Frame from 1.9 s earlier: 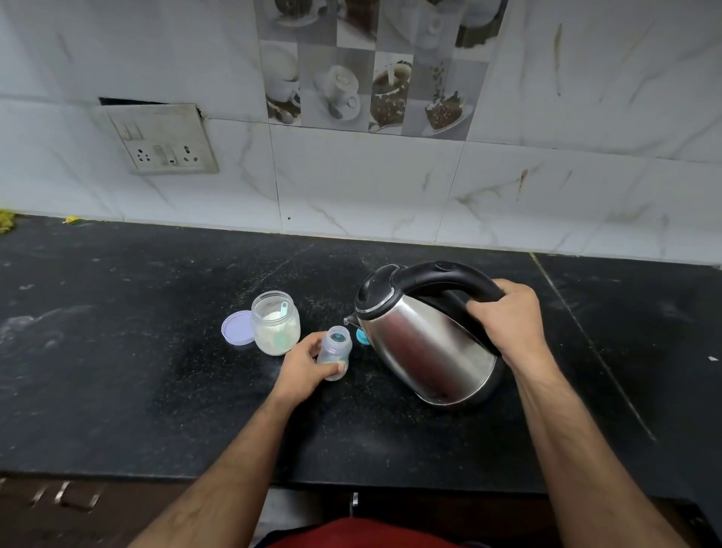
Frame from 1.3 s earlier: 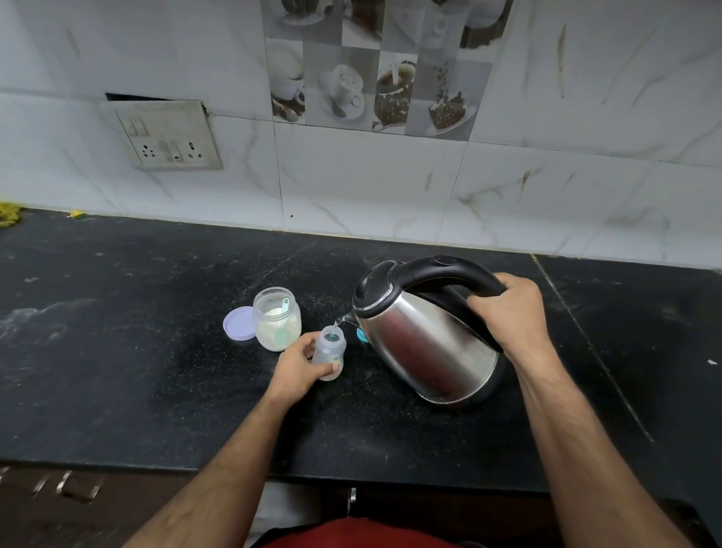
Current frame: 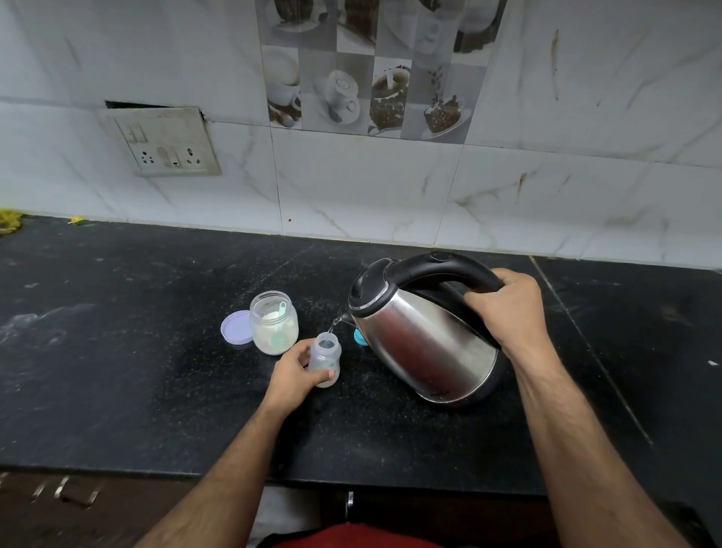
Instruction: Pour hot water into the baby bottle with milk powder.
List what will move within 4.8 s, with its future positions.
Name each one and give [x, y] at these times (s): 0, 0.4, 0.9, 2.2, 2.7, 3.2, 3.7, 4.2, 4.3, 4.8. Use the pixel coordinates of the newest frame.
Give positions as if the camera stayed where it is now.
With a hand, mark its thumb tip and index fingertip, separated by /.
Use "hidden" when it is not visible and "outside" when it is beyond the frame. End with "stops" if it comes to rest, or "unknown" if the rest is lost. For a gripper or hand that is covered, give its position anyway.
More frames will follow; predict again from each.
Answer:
steel electric kettle with black handle: [428, 333] [426, 335] [429, 337] [429, 330] [424, 333] [414, 342] [405, 319] [395, 272] [390, 266] [372, 235]
clear plastic baby bottle: [325, 362] [324, 364] [325, 366] [324, 364] [324, 362] [325, 359] [328, 350] [329, 345] [331, 345] [338, 332]
left hand: [332, 380]/[324, 347] [333, 381]/[325, 348] [333, 384]/[327, 351] [333, 383]/[324, 350] [332, 380]/[325, 349] [332, 378]/[326, 346] [338, 367]/[329, 338] [339, 359]/[329, 332] [339, 359]/[329, 332] [346, 344]/[335, 319]
right hand: [465, 296]/[467, 292] [466, 297]/[467, 292] [468, 298]/[469, 294] [469, 291]/[470, 285] [464, 293]/[464, 289] [449, 304]/[451, 302] [457, 289]/[461, 285] [449, 260]/[464, 257] [442, 258]/[457, 253] [414, 235]/[421, 227]

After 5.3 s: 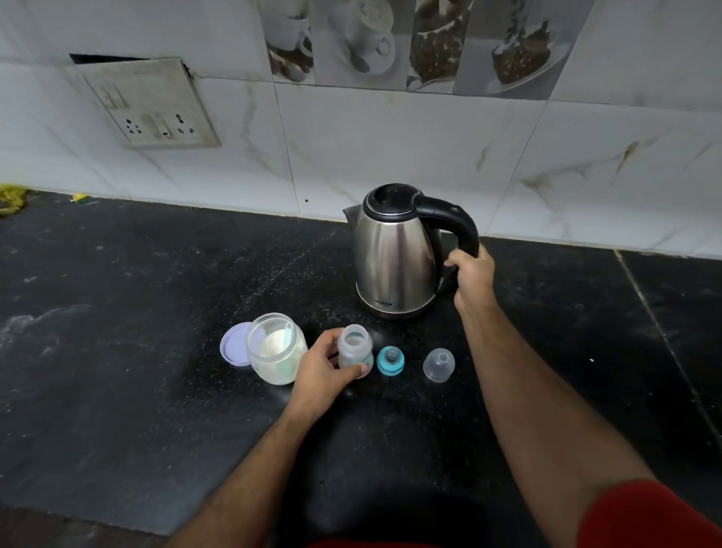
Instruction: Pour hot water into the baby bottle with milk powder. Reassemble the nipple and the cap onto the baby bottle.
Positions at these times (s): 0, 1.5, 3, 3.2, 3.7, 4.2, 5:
clear plastic baby bottle: [355, 354] [344, 418] [347, 433] stops
bottle nipple with blue screw ring: [390, 360] [391, 357] [361, 398] [362, 402] stops
left hand: [363, 371]/[353, 338] [352, 439]/[344, 398] [356, 454]/[350, 411] stops
right hand: [445, 264]/[453, 252] [391, 365]/[402, 332] [346, 432]/[344, 394] [345, 435]/[343, 398] [333, 431]/[354, 409] [352, 437]/[339, 401] [332, 425]/[359, 407]

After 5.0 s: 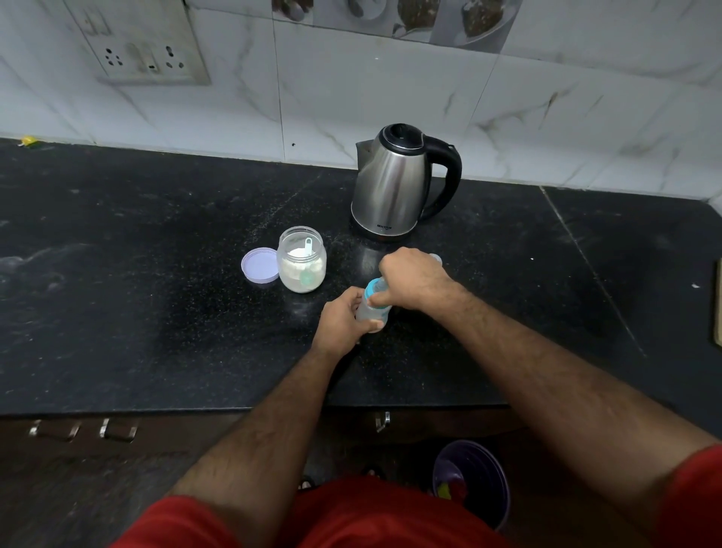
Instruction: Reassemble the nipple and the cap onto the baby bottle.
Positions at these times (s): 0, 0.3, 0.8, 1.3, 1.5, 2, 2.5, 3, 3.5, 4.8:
right hand: [371, 294]/[389, 281] [373, 309]/[377, 270] [359, 290]/[397, 283] [361, 296]/[397, 292] [374, 313]/[372, 270] [365, 302]/[386, 283] [366, 303]/[376, 286] [367, 309]/[369, 290] [363, 295]/[382, 282] [429, 274]/[433, 250]

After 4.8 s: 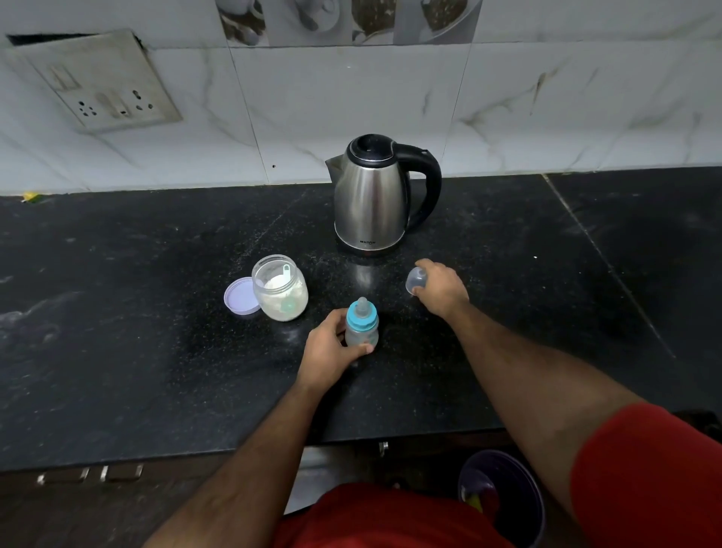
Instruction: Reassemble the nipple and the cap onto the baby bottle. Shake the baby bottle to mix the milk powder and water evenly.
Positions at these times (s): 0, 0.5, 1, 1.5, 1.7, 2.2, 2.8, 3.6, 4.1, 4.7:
clear plastic baby bottle: [362, 334] [361, 336] [359, 338] [358, 338] [359, 339] [357, 340] [372, 347] [432, 306] [442, 301] [430, 371]
bottle nipple with blue screw ring: [362, 313] [362, 312] [362, 318] [361, 318] [361, 319] [362, 320] [375, 322] [457, 265] [480, 254] [445, 311]
clear domed bottle cap: [416, 280] [392, 272] [362, 311] [356, 311] [356, 311] [356, 313] [375, 315] [476, 256] [505, 249] [466, 303]
left hand: [372, 350]/[358, 314] [371, 346]/[355, 313] [365, 345]/[352, 315] [365, 342]/[352, 315] [365, 343]/[353, 318] [351, 356]/[337, 324] [347, 387]/[336, 359] [366, 368]/[337, 334] stops
right hand: [418, 288]/[421, 262] [388, 280]/[402, 256] [365, 323]/[364, 290] [363, 325]/[361, 291] [362, 325]/[361, 290] [358, 332]/[371, 276] [361, 349]/[375, 316] [444, 282]/[484, 233] [466, 275]/[497, 233] [440, 339]/[458, 269]

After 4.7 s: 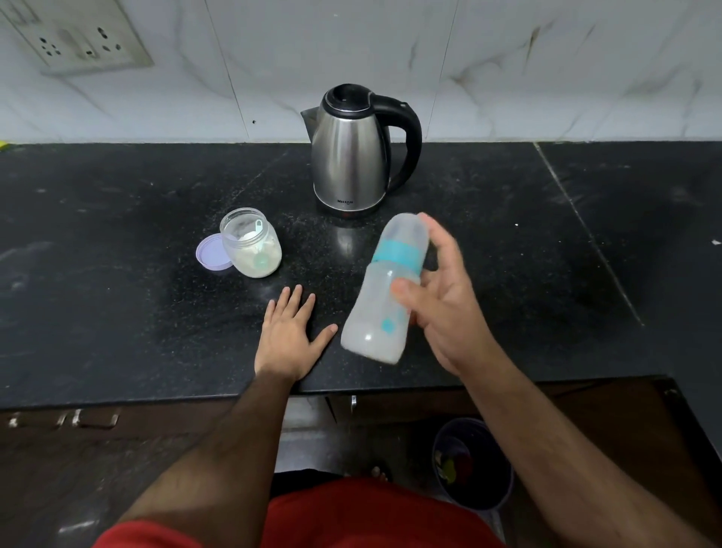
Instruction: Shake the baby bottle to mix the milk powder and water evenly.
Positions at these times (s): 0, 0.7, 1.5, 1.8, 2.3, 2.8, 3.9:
clear plastic baby bottle: [380, 315] [378, 333] [389, 326] [378, 343] [393, 312] [379, 334] [367, 338]
bottle nipple with blue screw ring: [398, 255] [391, 272] [406, 267] [393, 283] [420, 259] [402, 276] [391, 276]
clear domed bottle cap: [405, 234] [395, 250] [411, 247] [397, 261] [428, 242] [411, 256] [399, 256]
right hand: [390, 281]/[416, 215] [387, 297]/[406, 231] [397, 294]/[421, 232] [382, 312]/[407, 244] [411, 283]/[434, 231] [387, 308]/[419, 240] [379, 306]/[407, 243]

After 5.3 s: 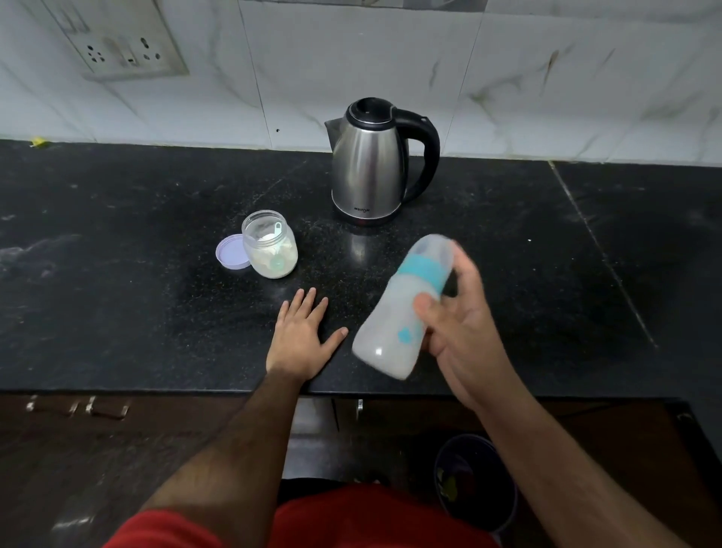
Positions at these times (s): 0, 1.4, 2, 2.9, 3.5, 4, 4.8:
clear plastic baby bottle: [396, 328] [400, 311] [407, 315] [409, 310] [417, 318] [413, 328] [411, 293]
bottle nipple with blue screw ring: [423, 270] [434, 259] [435, 260] [443, 257] [446, 264] [438, 279] [421, 246]
clear domed bottle cap: [432, 252] [444, 244] [444, 243] [454, 241] [457, 247] [450, 257] [428, 224]
left hand: [343, 328]/[323, 296] [344, 328]/[323, 296] [344, 327]/[323, 296] [342, 327]/[322, 295] [344, 326]/[322, 295] [339, 323]/[324, 297] [394, 255]/[405, 246]
right hand: [413, 300]/[438, 241] [416, 284]/[446, 236] [422, 285]/[450, 233] [424, 283]/[459, 234] [428, 290]/[464, 237] [421, 312]/[452, 251] [412, 279]/[415, 235]

